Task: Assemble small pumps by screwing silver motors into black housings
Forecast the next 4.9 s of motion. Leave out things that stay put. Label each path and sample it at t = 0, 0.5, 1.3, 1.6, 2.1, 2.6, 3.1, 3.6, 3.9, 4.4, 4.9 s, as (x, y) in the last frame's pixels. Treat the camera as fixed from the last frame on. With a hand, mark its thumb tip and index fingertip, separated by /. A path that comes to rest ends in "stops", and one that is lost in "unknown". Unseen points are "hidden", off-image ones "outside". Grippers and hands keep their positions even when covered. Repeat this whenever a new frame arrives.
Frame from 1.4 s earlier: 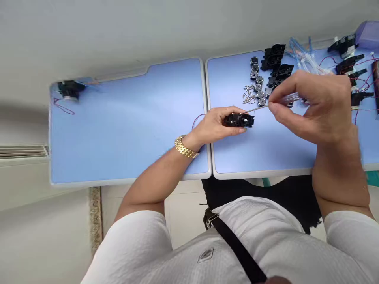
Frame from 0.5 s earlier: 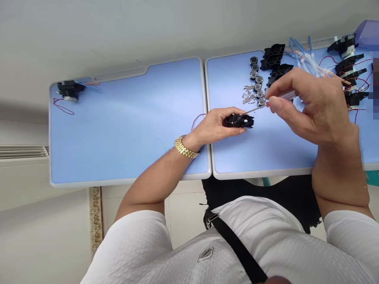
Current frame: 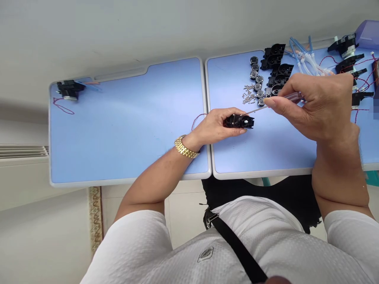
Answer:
right hand: (263, 99)/(281, 104) (265, 101)/(276, 103) (263, 97)/(278, 101) (267, 101)/(273, 101) (269, 100)/(271, 97) (268, 93)/(272, 94) (265, 96)/(275, 101) (262, 100)/(276, 105) (267, 101)/(269, 100) (267, 94)/(275, 102) (263, 99)/(277, 104)

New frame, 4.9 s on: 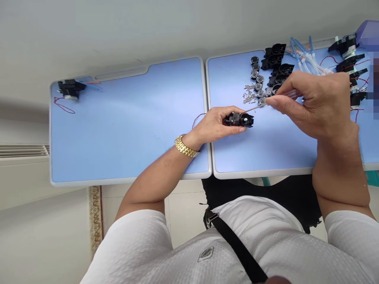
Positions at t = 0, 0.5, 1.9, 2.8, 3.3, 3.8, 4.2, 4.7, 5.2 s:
clear-handled screwdriver with red collar: (271, 103) (270, 102) (270, 103) (277, 85) (278, 81) (280, 80) (279, 80) (270, 92) (269, 93)
left hand: (250, 132)/(248, 120) (250, 133)/(248, 120) (250, 133)/(248, 120) (250, 128)/(246, 116) (241, 124)/(249, 109) (229, 121)/(244, 107) (246, 125)/(245, 114) (249, 134)/(249, 123) (248, 134)/(250, 123)
right hand: (264, 98)/(278, 104) (263, 101)/(275, 104) (261, 101)/(278, 105) (279, 82)/(284, 91) (280, 82)/(280, 84) (284, 84)/(282, 82) (286, 83)/(281, 84) (270, 94)/(271, 94) (271, 96)/(267, 95)

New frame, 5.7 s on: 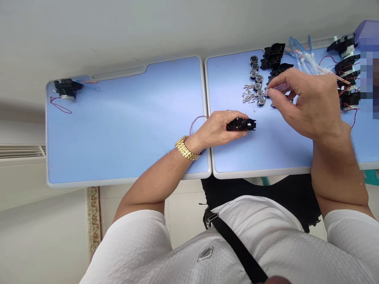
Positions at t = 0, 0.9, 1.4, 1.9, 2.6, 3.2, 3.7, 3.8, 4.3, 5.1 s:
clear-handled screwdriver with red collar: (269, 92) (269, 93) (269, 93) (268, 98) (275, 94) (275, 94) (275, 95) (275, 94) (276, 93) (278, 92)
left hand: (246, 133)/(249, 122) (246, 132)/(249, 122) (246, 131)/(249, 122) (244, 128)/(250, 116) stops
right hand: (271, 92)/(267, 94) (270, 94)/(267, 95) (274, 89)/(273, 95) (273, 96)/(269, 102) (281, 91)/(280, 97) (280, 93)/(279, 99) (278, 88)/(278, 96) (277, 85)/(279, 96) (276, 78)/(279, 94) (275, 75)/(284, 96)

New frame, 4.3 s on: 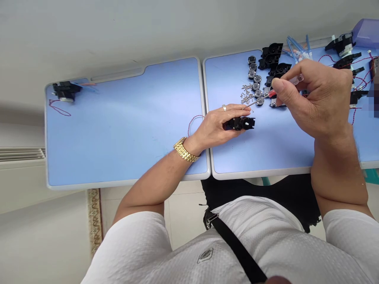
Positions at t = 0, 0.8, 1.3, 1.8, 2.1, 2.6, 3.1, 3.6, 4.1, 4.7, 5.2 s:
black pump housing with motor and red wire: (239, 124) (238, 123) (235, 117) (234, 115) (234, 113) (235, 115) stops
clear-handled screwdriver with red collar: (273, 93) (275, 92) (276, 100) (277, 101) (274, 102) (271, 104) (270, 104) (269, 106) (267, 107) stops
left hand: (246, 131)/(253, 115) (243, 130)/(251, 116) (242, 126)/(244, 112) stops
right hand: (273, 78)/(277, 94) (272, 74)/(282, 96) (276, 79)/(281, 103) (275, 79)/(283, 104) (273, 81)/(282, 105) (265, 90)/(277, 107) (265, 92)/(276, 107) (263, 95)/(273, 108) (259, 106)/(266, 108) (255, 106)/(271, 109) (263, 105)/(268, 109)

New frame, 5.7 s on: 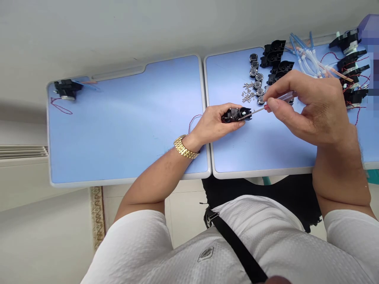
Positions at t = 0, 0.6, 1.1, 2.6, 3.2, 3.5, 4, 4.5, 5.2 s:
right hand: (267, 105)/(268, 106) (265, 102)/(268, 100) (261, 101)/(277, 109) (265, 106)/(265, 102) (266, 106)/(264, 101) (259, 103)/(272, 107) (266, 102)/(271, 104) (264, 110)/(267, 103) (265, 105)/(266, 102)

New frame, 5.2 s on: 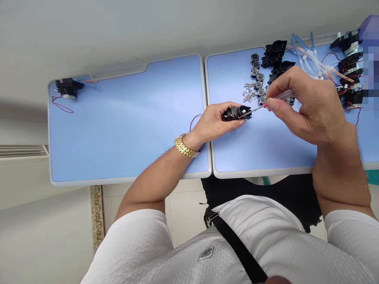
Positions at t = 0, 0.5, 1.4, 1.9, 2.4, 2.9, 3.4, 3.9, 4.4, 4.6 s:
clear-handled screwdriver with red collar: (267, 105) (269, 106) (268, 104) (268, 106) (275, 98) (277, 92) (274, 97) (271, 99) (270, 100) (267, 101)
left hand: (247, 123)/(245, 113) (249, 123)/(245, 114) (248, 124)/(245, 115) (248, 123)/(245, 115) (250, 122)/(242, 116) (249, 117)/(238, 118) (245, 125)/(247, 107) (245, 127)/(249, 107) stops
right hand: (266, 105)/(268, 102) (259, 102)/(282, 109) (265, 98)/(272, 104) (260, 104)/(278, 107) (270, 83)/(287, 108) (283, 78)/(290, 104) (272, 89)/(287, 105) (268, 93)/(285, 105) (267, 94)/(283, 104) (267, 100)/(268, 100)

